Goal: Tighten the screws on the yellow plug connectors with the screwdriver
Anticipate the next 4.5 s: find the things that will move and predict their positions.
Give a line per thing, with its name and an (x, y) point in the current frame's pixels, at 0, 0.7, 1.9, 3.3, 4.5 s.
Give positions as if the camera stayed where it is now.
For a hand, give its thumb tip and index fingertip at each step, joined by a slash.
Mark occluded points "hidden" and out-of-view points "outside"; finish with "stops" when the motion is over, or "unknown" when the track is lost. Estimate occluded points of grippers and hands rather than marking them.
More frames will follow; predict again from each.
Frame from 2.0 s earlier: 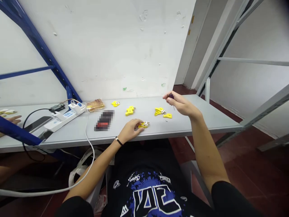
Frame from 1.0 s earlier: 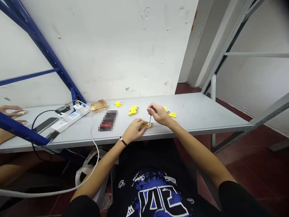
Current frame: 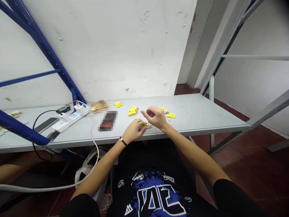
right hand: (142, 112)/(149, 117) (146, 107)/(146, 112) (143, 111)/(140, 105) (146, 112)/(144, 111) (147, 110)/(141, 107)

